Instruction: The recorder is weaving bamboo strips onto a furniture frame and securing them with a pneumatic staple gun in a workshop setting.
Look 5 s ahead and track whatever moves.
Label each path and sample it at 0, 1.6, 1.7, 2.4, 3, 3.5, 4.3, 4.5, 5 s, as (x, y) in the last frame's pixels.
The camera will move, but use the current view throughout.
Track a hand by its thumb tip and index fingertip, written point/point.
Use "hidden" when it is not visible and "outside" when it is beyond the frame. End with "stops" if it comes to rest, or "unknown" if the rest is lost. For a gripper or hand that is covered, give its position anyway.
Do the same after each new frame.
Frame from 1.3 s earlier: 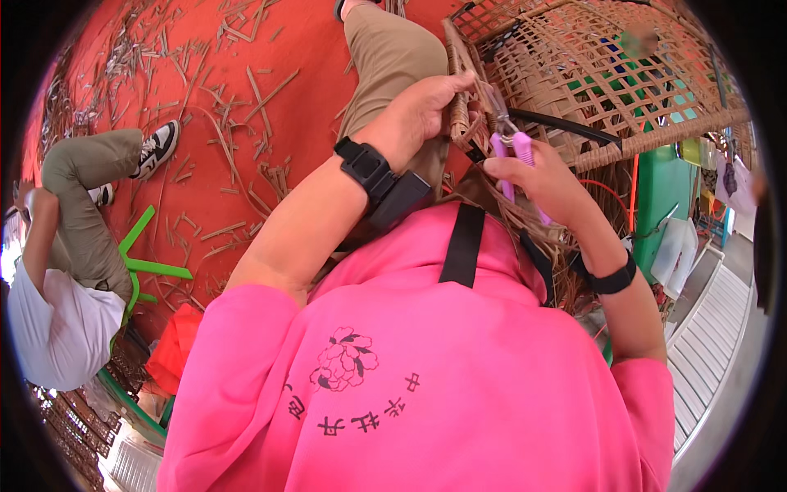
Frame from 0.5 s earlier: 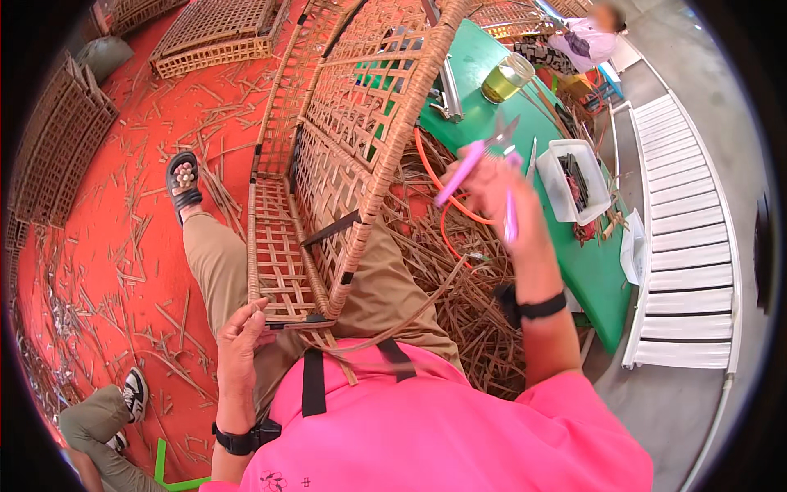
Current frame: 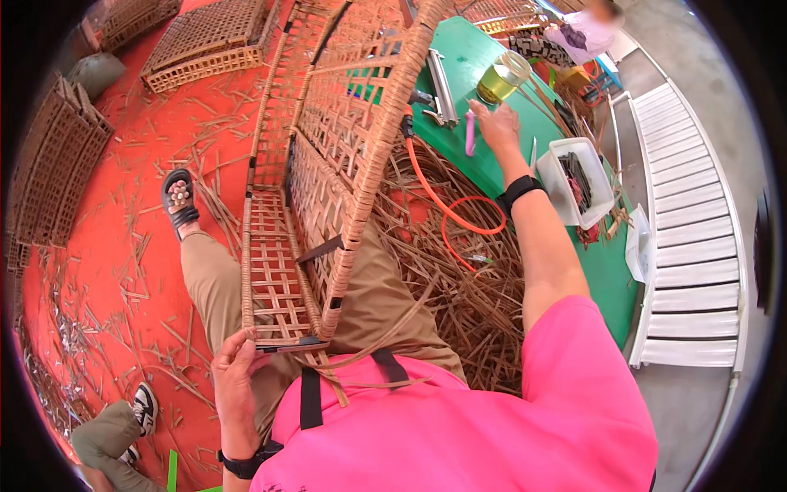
woven bamboo furniture frame: (332, 154) (279, 225) (278, 225) (275, 223) (267, 226) (266, 232) (309, 213) (316, 220) (317, 223)
slim metal weaving tool: (534, 154) (326, 333) (326, 333) (323, 333) (321, 327) (308, 328) (305, 331) (295, 335) (288, 337)
left hand: (250, 338)/(254, 326) (274, 350)/(268, 339) (274, 350)/(268, 340) (278, 349)/(271, 340) (277, 349)/(270, 339) (271, 345)/(266, 337) (259, 331)/(262, 336) (256, 334)/(259, 337) (247, 335)/(247, 338)
right hand: (484, 110)/(509, 110) (331, 352)/(317, 338) (331, 352)/(316, 339) (321, 360)/(308, 344) (314, 354)/(304, 341) (313, 365)/(308, 358) (325, 345)/(320, 339) (320, 346)/(313, 336) (314, 347)/(313, 339)

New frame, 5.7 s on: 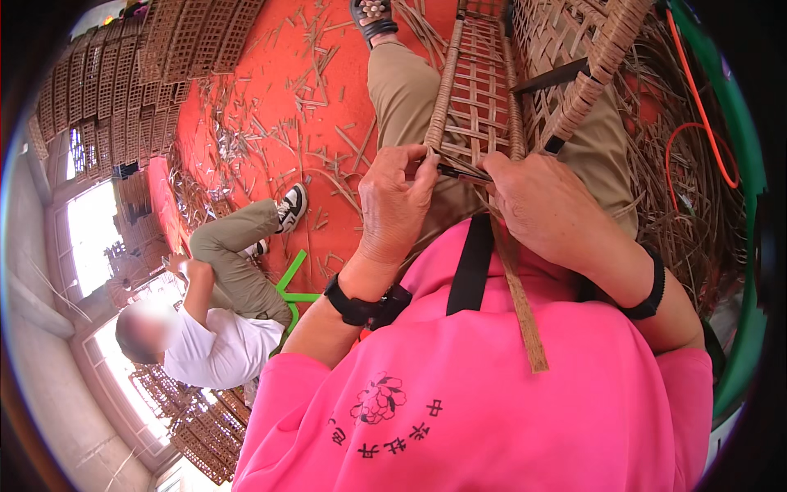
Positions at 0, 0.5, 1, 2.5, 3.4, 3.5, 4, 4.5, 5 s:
woven bamboo furniture frame: (541, 52) (544, 55) (541, 52) outside outside outside outside outside outside
left hand: (433, 159)/(422, 153) (438, 165)/(428, 158) (436, 151)/(426, 147) (438, 155)/(434, 138) (463, 153)/(456, 143) (469, 158)/(465, 141) (470, 156)/(468, 145) (471, 138)/(460, 130) (469, 135)/(465, 143)

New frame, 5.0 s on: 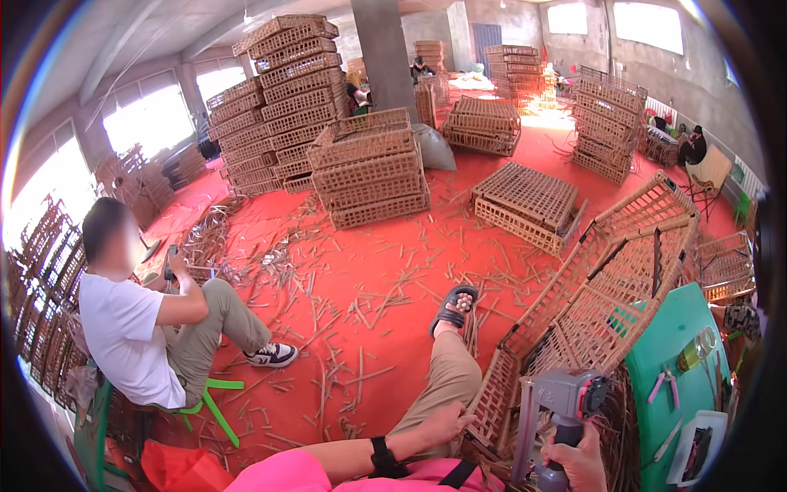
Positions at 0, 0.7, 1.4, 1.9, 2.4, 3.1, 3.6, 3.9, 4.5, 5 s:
woven bamboo furniture frame: (588, 310) (592, 306) (568, 356) (570, 362) (570, 358) (559, 359) (560, 360) (560, 360) (561, 360) (564, 368)
gray pneumatic staple gun: (559, 418) (549, 427) (548, 425) (535, 428) (531, 426) (527, 425) (525, 425) (523, 427) (519, 426) (554, 441)
left hand: (475, 416)/(464, 419) (466, 426)/(456, 440) (488, 394)/(495, 411) (495, 396)/(499, 411) (495, 398)/(504, 414) (491, 392)/(509, 400) (493, 395)/(515, 399) (493, 395)/(516, 400) (493, 395)/(519, 408) (487, 403)/(496, 416)
right hand: (547, 444)/(556, 426) (542, 446)/(555, 420) (552, 426)/(554, 422) (539, 425)/(538, 426) (532, 421)/(534, 424) (516, 424)/(524, 429) (512, 425)/(521, 429) (509, 428)/(518, 431) (501, 433)/(506, 431) (537, 458)/(547, 441)

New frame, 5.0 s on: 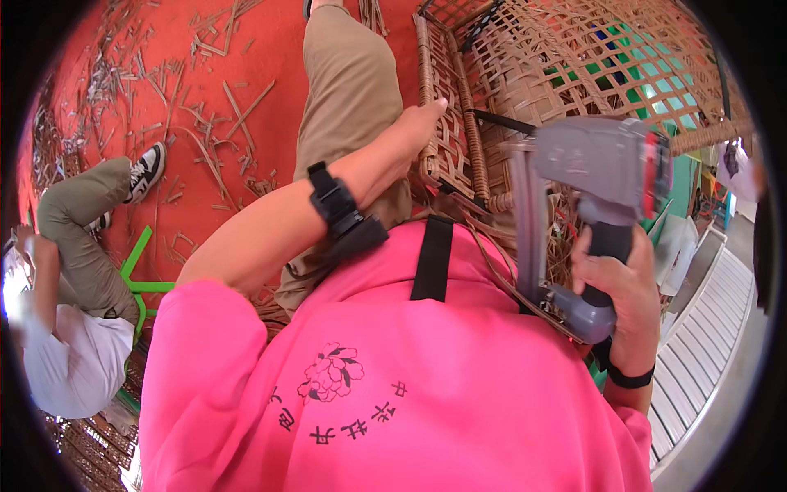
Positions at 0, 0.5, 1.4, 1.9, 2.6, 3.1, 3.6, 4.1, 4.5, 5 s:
woven bamboo furniture frame: (559, 68) (572, 88) (585, 94) (579, 57) (580, 49) (552, 100) (537, 105) (543, 107) (538, 104) (537, 103)
slim metal weaving tool: (667, 223) (667, 223) (667, 223) (667, 223) (667, 223) (669, 225) (672, 253) (480, 225) (473, 226) (472, 224)
gray pneumatic staple gun: (584, 215) (660, 287) (647, 274) (669, 210) (662, 109) hidden hidden hidden hidden hidden
left hand: (438, 105)/(454, 122) (447, 142)/(454, 152) (437, 198)/(426, 156) (385, 216)/(388, 176) (389, 219)/(392, 182) (402, 206)/(399, 160) (405, 207)/(406, 139) (419, 202)/(415, 136) stops
right hand: (576, 267)/(579, 220) (660, 315)/(657, 293) (652, 277)/(648, 270) (661, 217)/(674, 194) (648, 85)/(667, 100) (662, 224)/(666, 223) (663, 257)/(661, 250) (505, 257)/(501, 234) (499, 250)/(497, 240) (504, 246)/(507, 246)

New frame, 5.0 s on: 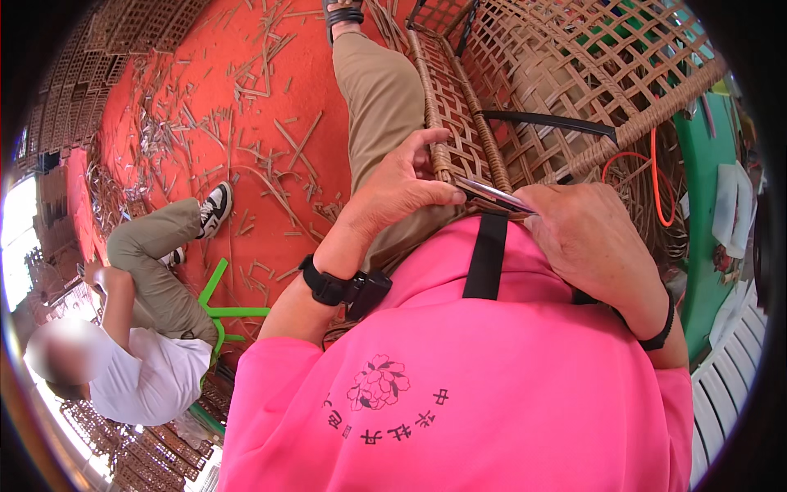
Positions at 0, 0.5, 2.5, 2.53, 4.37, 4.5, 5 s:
woven bamboo furniture frame: (544, 76) (545, 74) (576, 49) (579, 40) outside outside outside
slim metal weaving tool: (504, 199) (484, 206) hidden hidden (717, 200) stops
long flat bamboo strip: hidden hidden hidden hidden (650, 1) (662, 18) outside
left hand: (459, 197)/(448, 137) (456, 192)/(451, 136) (446, 194)/(459, 148) (443, 192)/(456, 150) (612, 96)/(604, 73) outside outside/(506, 28)
right hand: (540, 216)/(546, 217) (521, 241)/(524, 238) (699, 104)/(684, 87) (682, 93)/(679, 80) (565, 123)/(574, 85) (551, 121)/(549, 97) (653, 42)/(596, 30)

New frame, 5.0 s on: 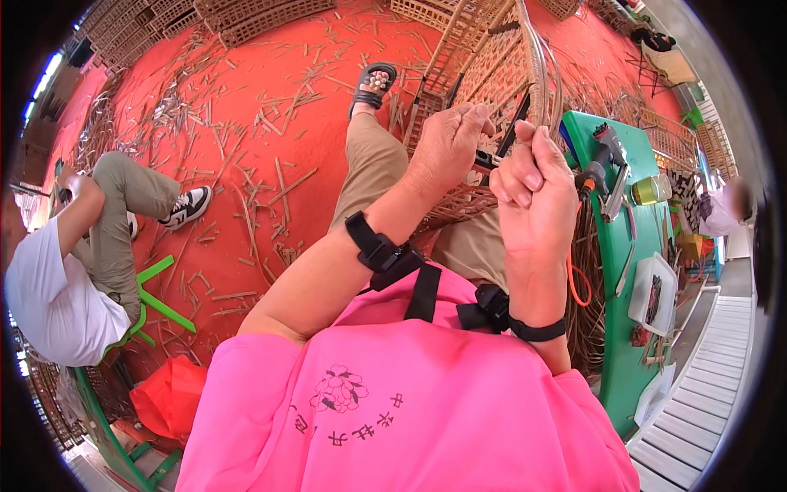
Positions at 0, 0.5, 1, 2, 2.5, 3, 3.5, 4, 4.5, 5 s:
woven bamboo furniture frame: (482, 86) (474, 94) (476, 91) (496, 84) (494, 110) stops
long flat bamboo strip: (539, 98) (533, 86) (523, 67) (486, 112) (543, 157) (503, 184) (486, 214) (516, 257) (598, 239) (483, 217)
left hand: (483, 107)/(484, 133) (477, 115)/(481, 138) (478, 114)/(477, 138) (489, 183)/(499, 150) (483, 176)/(495, 158) (497, 163)/(498, 156) stops
right hand: (547, 133)/(520, 128) (543, 100)/(510, 106) (528, 78)/(501, 87) (477, 85)/(462, 91) (486, 215)/(485, 200) (469, 199)/(473, 187) (485, 235)/(494, 225) (524, 281)/(509, 239) (651, 262)/(644, 232) (485, 227)/(477, 219)

